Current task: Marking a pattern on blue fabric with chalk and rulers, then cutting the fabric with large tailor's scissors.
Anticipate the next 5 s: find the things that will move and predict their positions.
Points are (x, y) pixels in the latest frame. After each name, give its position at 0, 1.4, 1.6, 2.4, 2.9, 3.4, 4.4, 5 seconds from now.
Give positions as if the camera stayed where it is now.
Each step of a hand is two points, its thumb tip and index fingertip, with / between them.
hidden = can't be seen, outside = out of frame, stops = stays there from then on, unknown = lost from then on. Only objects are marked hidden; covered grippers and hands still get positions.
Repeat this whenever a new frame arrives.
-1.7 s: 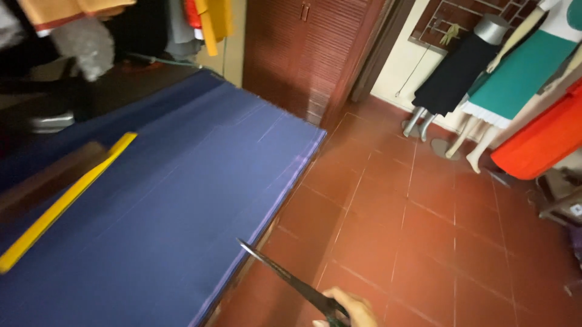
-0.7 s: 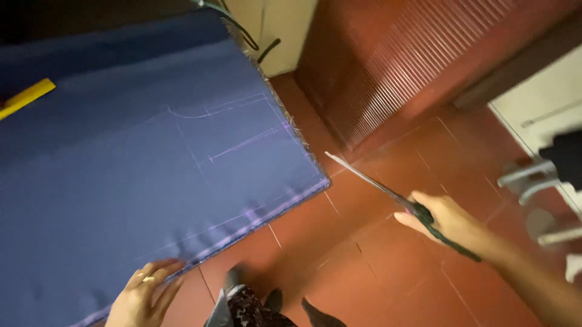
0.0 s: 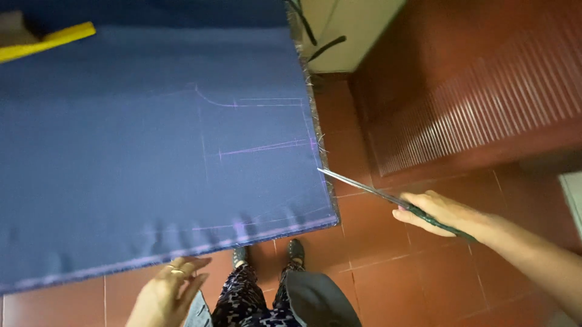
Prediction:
large tailor's scissors with green handles: (397, 202) (408, 184) (409, 185) (392, 190) (378, 195) stops
left hand: (204, 275)/(211, 261) (314, 240)/(319, 237) (322, 235)/(325, 234) (318, 231)/(327, 233) (320, 227)/(327, 234) (319, 226)/(325, 232) (319, 227)/(327, 237) (314, 229)/(319, 233)
right hand: (396, 214)/(414, 219) (419, 192)/(420, 196) (421, 193)/(420, 199) (401, 196)/(410, 201) (387, 202)/(397, 202) (386, 205)/(395, 202) (385, 203)/(390, 197) (385, 206)/(397, 205)

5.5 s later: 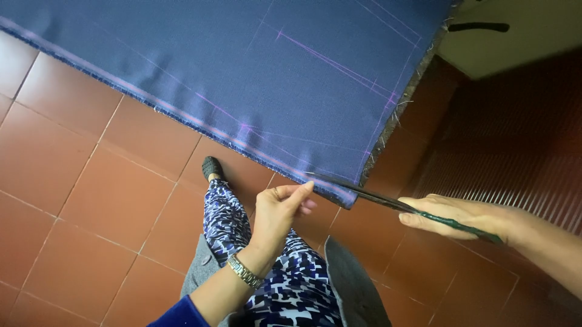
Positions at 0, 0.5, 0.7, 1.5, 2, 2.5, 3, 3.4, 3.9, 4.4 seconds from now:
large tailor's scissors with green handles: (400, 206) (399, 205) (399, 206) (384, 204) (383, 206) (381, 209) (360, 197) (356, 194) (351, 196) (342, 192)
left hand: (312, 184)/(315, 194) (325, 189)/(327, 203) (325, 189)/(327, 202) (325, 191)/(328, 200) (325, 191)/(327, 201) (272, 168)/(272, 171) (278, 168)/(285, 175) stops
right hand: (402, 219)/(421, 230) (401, 218)/(423, 225) (402, 218)/(413, 222) (385, 218)/(402, 228) (382, 221)/(409, 223) (386, 223)/(402, 239) (359, 210)/(353, 217) (354, 208)/(374, 218) (348, 208)/(366, 222) (337, 206)/(360, 215)

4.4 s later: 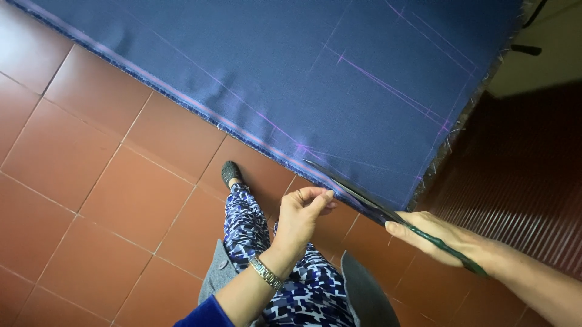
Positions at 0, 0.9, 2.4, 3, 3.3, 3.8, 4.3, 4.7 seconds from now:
large tailor's scissors with green handles: (391, 215) (376, 207) (350, 190) (348, 189) (335, 179) (334, 179) (309, 163) (308, 162)
left hand: (331, 191)/(334, 196) (332, 192)/(334, 197) (273, 158)/(278, 163) (274, 158)/(278, 163) (274, 158)/(278, 163) (274, 158)/(278, 162) (274, 159)/(277, 164) (262, 153)/(266, 158)
right hand: (387, 229)/(409, 240) (371, 219)/(393, 234) (347, 202)/(364, 217) (346, 200)/(368, 215) (331, 188)/(340, 208) (327, 185)/(338, 208) (301, 167)/(315, 191) (301, 169)/(316, 190)

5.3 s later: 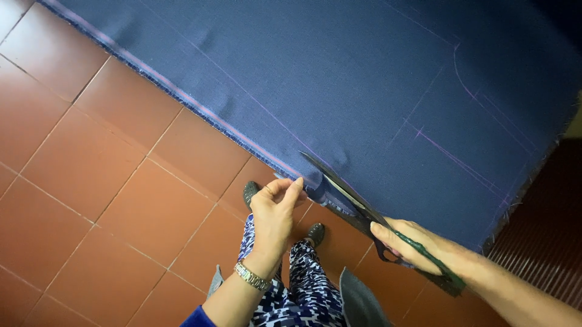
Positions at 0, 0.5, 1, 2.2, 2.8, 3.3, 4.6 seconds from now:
large tailor's scissors with green handles: (375, 219) (377, 219) (363, 204) (352, 198) (350, 194) (343, 190) (321, 168)
left hand: (300, 180)/(302, 187) (300, 181)/(303, 186) (300, 181)/(303, 186) (261, 150)/(266, 164) (263, 150)/(264, 166) (266, 154)/(265, 169) (272, 160)/(265, 176)
right hand: (372, 226)/(390, 248) (372, 225)/(391, 243) (353, 209)/(373, 230) (347, 204)/(360, 225) (344, 202)/(352, 224) (334, 197)/(346, 216) (310, 172)/(299, 187)

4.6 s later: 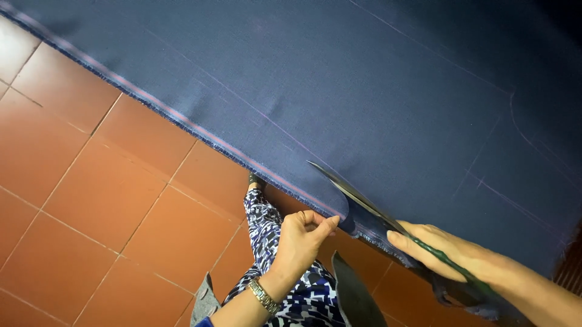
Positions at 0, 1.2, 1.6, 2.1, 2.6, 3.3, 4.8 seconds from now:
large tailor's scissors with green handles: (395, 227) (382, 218) (381, 218) (367, 209) (346, 195) (325, 187) (317, 185)
left hand: (339, 217)/(333, 233) (280, 173)/(224, 120) (280, 175)/(223, 120) (279, 174)/(222, 120) (276, 178)/(213, 122) (271, 180)/(205, 123) (221, 153)/(150, 86)
right hand: (388, 235)/(368, 243) (371, 225)/(397, 240) (372, 224)/(392, 241) (354, 215)/(382, 231) (336, 202)/(361, 219) (312, 198)/(345, 209) (308, 196)/(334, 212)

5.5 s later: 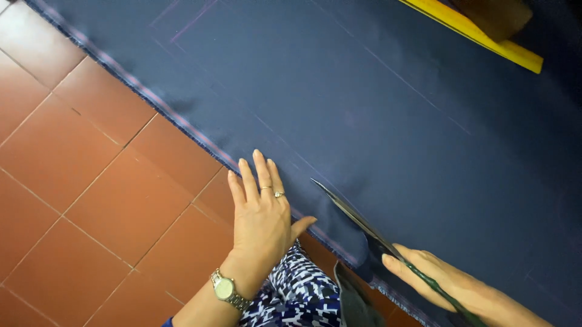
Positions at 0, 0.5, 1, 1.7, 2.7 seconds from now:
large tailor's scissors with green handles: (391, 249) (390, 237) (378, 224) (367, 211) (359, 203)
left hand: (315, 218)/(271, 160) (320, 209)/(276, 149) (321, 210)/(275, 150) (321, 209)/(274, 148) (277, 173)/(228, 114)
right hand: (384, 258)/(380, 263) (376, 246)/(405, 257) (367, 231)/(389, 247) (356, 217)/(383, 231) (347, 210)/(369, 225)

